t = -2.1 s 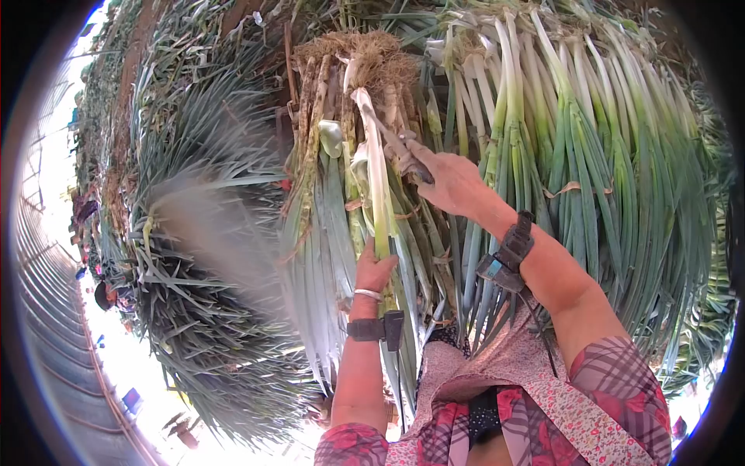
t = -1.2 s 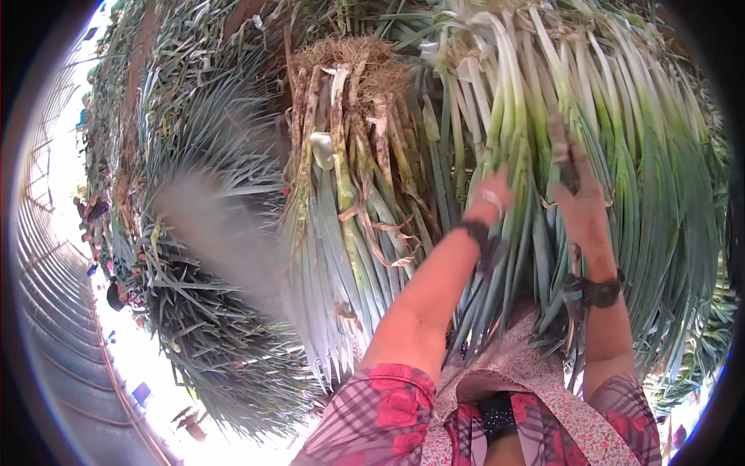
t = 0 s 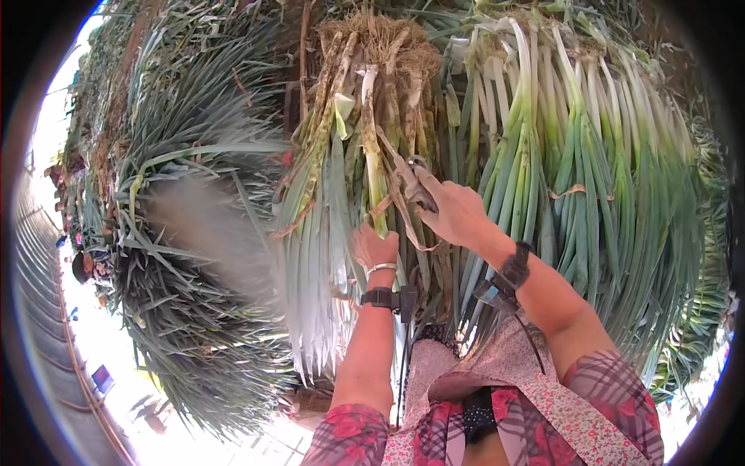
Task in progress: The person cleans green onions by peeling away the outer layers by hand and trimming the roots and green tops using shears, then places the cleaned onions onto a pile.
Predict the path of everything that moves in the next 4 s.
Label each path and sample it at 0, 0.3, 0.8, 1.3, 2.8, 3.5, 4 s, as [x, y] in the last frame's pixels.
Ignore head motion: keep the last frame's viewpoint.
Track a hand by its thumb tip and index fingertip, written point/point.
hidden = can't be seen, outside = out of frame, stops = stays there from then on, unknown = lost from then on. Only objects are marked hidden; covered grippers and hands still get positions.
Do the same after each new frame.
shears: [407, 175] [417, 155] [422, 184] [420, 146] [423, 243] [418, 184] [412, 207]
green onion: [377, 204] [381, 220] [386, 225] [389, 232] [517, 161] stops
green onion: hidden hidden hidden hidden [358, 167] [380, 194] [379, 210]
left hand: [388, 235]/[371, 230] [401, 247]/[379, 252] [396, 262]/[377, 249] [400, 269]/[382, 258] [360, 189]/[346, 184] [389, 216]/[366, 194] [391, 237]/[375, 226]
right hand: [430, 211]/[424, 169] [443, 196]/[435, 149] [443, 219]/[438, 174] [446, 182]/[436, 140] [452, 278]/[435, 231] [438, 215]/[430, 175] [428, 232]/[426, 194]

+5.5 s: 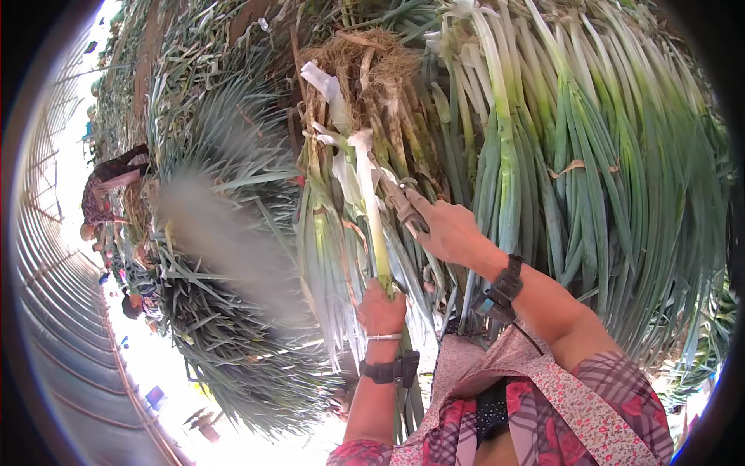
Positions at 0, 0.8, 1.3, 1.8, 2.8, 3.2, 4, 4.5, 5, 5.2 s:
shears: [402, 203] [590, 152] [413, 223] [417, 237] [436, 248] [431, 246] [420, 216] [421, 236] [398, 165] [389, 143]
green onion: [382, 262] [538, 162] [542, 147] stops
green onion: hidden hidden hidden hidden [392, 196] [390, 196] [389, 216] [393, 231] stops
left hand: [396, 291]/[381, 289] [546, 206]/[535, 176] [331, 220]/[303, 212] [378, 230]/[373, 228] [399, 236]/[383, 224] [395, 218]/[386, 209] [405, 246]/[387, 236] [404, 263]/[388, 243] [402, 276]/[385, 252] [403, 277]/[386, 251]
right hand: [427, 233]/[416, 191] [588, 181]/[600, 128] [433, 247]/[418, 201] [411, 276]/[425, 235] [456, 284]/[448, 243] [452, 271]/[440, 234] [436, 244]/[432, 200] [447, 272]/[433, 227] [424, 199]/[413, 156] [414, 171]/[402, 132]

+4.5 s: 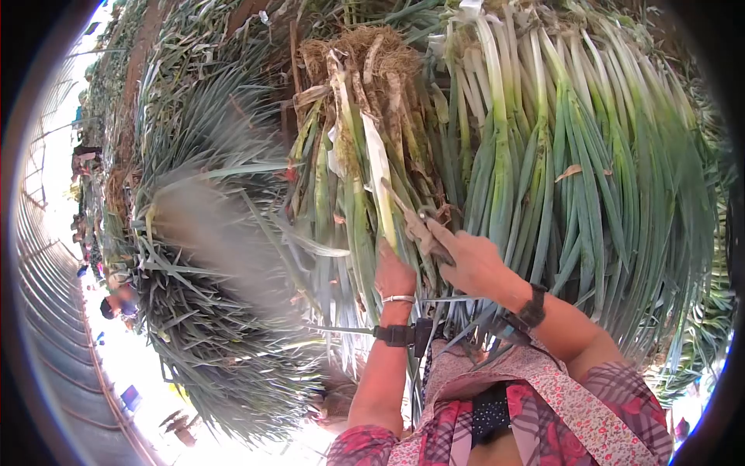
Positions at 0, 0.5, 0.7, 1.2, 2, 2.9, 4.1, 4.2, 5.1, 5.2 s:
shears: [421, 231] [401, 157] [393, 134] [425, 155] [440, 130] [589, 191] [571, 151] [564, 166] [624, 161] [585, 127]
green onion: [388, 227] [388, 233] [388, 232] [375, 229] [424, 239] [467, 139] [476, 119] [483, 124] [506, 129] [512, 124]
left hand: [399, 260]/[383, 239] [396, 275]/[379, 248] [398, 275]/[381, 248] [404, 267]/[379, 232] [453, 285]/[430, 241] [478, 151]/[462, 122] [491, 126]/[471, 115] [497, 131]/[472, 118] [524, 146]/[493, 122] [532, 147]/[502, 125]
right hand: [448, 268]/[434, 222] [425, 192]/[417, 149] [417, 165]/[407, 125] [455, 189]/[432, 142] [463, 166]/[442, 116] [607, 229]/[594, 189] [589, 181]/[574, 154] [584, 195]/[569, 168] [644, 197]/[635, 152] [602, 160]/[591, 116]

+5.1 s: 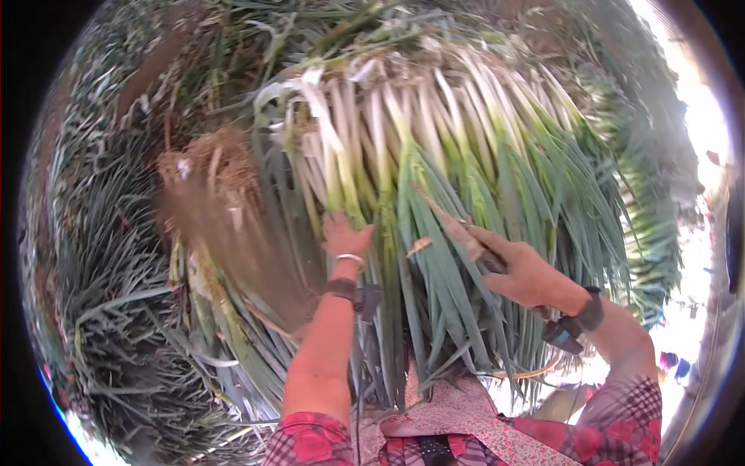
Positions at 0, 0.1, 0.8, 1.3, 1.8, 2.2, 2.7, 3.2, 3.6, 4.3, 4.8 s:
shears: [463, 239] [411, 216] [354, 224] [352, 247] [324, 313] [287, 367] [279, 361] [262, 348] [234, 308] [230, 323] [331, 337]
green onion: [353, 212] [356, 207] [376, 217] stops
loose onion leaves: [279, 192] [279, 192] [285, 197] [269, 181] hidden hidden hidden hidden hidden hidden hidden
green onion: hidden hidden [212, 263] [210, 265] [208, 268] [247, 315] [245, 313] [249, 317] [253, 341] [231, 388] [220, 364]
left hand: [372, 227]/[338, 209] [378, 228]/[345, 212] [315, 222]/[277, 227] [267, 152]/[259, 154] [221, 291]/[204, 292] [253, 338]/[251, 337] [260, 331]/[244, 330] [265, 335]/[250, 333] [268, 367]/[255, 357] [256, 427]/[251, 400] [244, 392]/[232, 381]
right hand: [492, 271]/[478, 222] [433, 249]/[418, 200] [377, 253]/[365, 215] [372, 272]/[360, 237] [361, 340]/[334, 303] [317, 384]/[288, 353] [305, 379]/[283, 350] [292, 369]/[268, 340] [256, 324]/[235, 292] [256, 340]/[236, 310] [358, 365]/[339, 329]

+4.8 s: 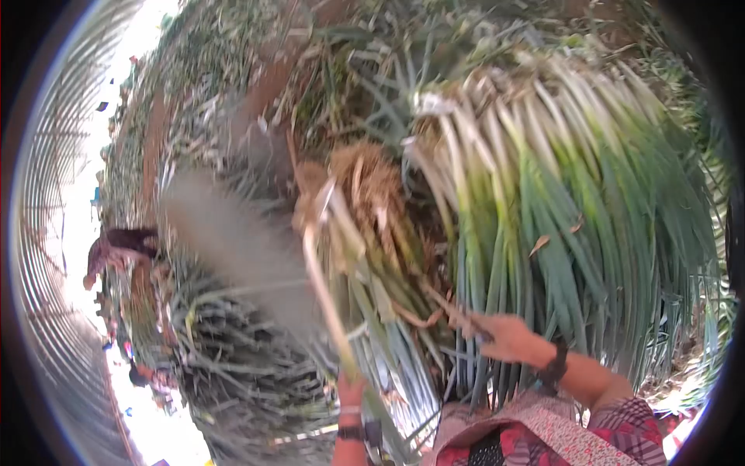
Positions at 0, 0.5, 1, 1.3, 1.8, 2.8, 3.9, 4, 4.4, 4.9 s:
shears: [463, 320] [514, 325] [467, 337] [434, 305] [409, 351] [384, 330] [395, 341] [394, 351] [438, 341] [523, 270]
green onion: [345, 349] [233, 45] hidden hidden hidden hidden hidden hidden hidden hidden
green onion: hidden hidden hidden [337, 293] [356, 307] [373, 369] [367, 400] [368, 400] [312, 357] [504, 271]
left hand: [364, 376]/[353, 365] [182, 27]/[176, 25] [361, 290]/[349, 288] [359, 303]/[338, 297] [373, 313]/[355, 316] [403, 392]/[392, 400] [389, 425]/[376, 426] [388, 425]/[375, 426] [334, 369]/[325, 366] [518, 292]/[507, 283]
right hand: [484, 347]/[471, 314] [529, 355]/[520, 317] [493, 358]/[472, 325] [458, 325]/[443, 288] [432, 373]/[412, 341] [405, 348]/[388, 319] [414, 360]/[400, 330] [415, 368]/[400, 340] [460, 362]/[442, 329] [531, 302]/[529, 257]

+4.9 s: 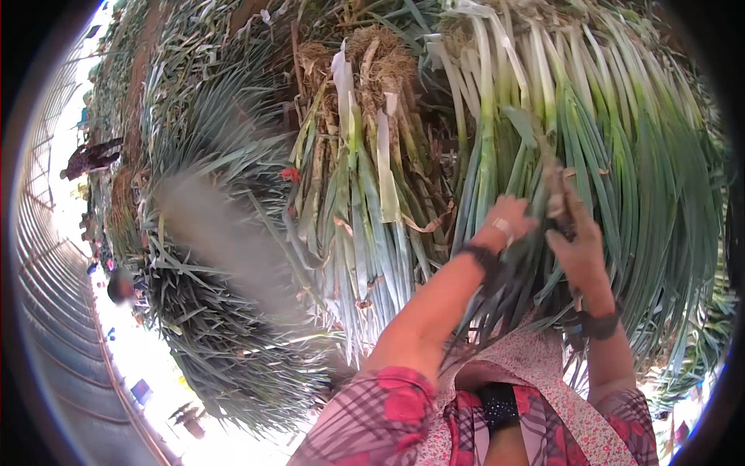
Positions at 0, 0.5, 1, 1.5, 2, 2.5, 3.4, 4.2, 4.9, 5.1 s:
shears: [555, 192] [423, 200] [390, 253] [371, 180] [384, 173] [390, 207] [420, 186] [580, 181] [457, 204] [439, 240]
green onion: [524, 192] [544, 169] stops
green onion: hidden [343, 172] [353, 217] [362, 214] [364, 212] [357, 218] [365, 244] outside [510, 174] [510, 174]
left hand: [532, 220]/[521, 208] [349, 180]/[336, 174] [366, 240]/[357, 232] [372, 242]/[365, 238] [350, 241]/[343, 239] [370, 227]/[358, 231] [385, 259]/[372, 254] [561, 5]/outside [410, 231]/[392, 220] [407, 214]/[379, 200]
right hand: [557, 233]/[565, 180] [439, 230]/[432, 187] [411, 281]/[398, 246] [389, 204]/[382, 169] [400, 201]/[393, 163] [411, 231]/[402, 191] [438, 214]/[425, 172] [583, 225]/[587, 176] [473, 237]/[463, 190] [458, 268]/[445, 227]

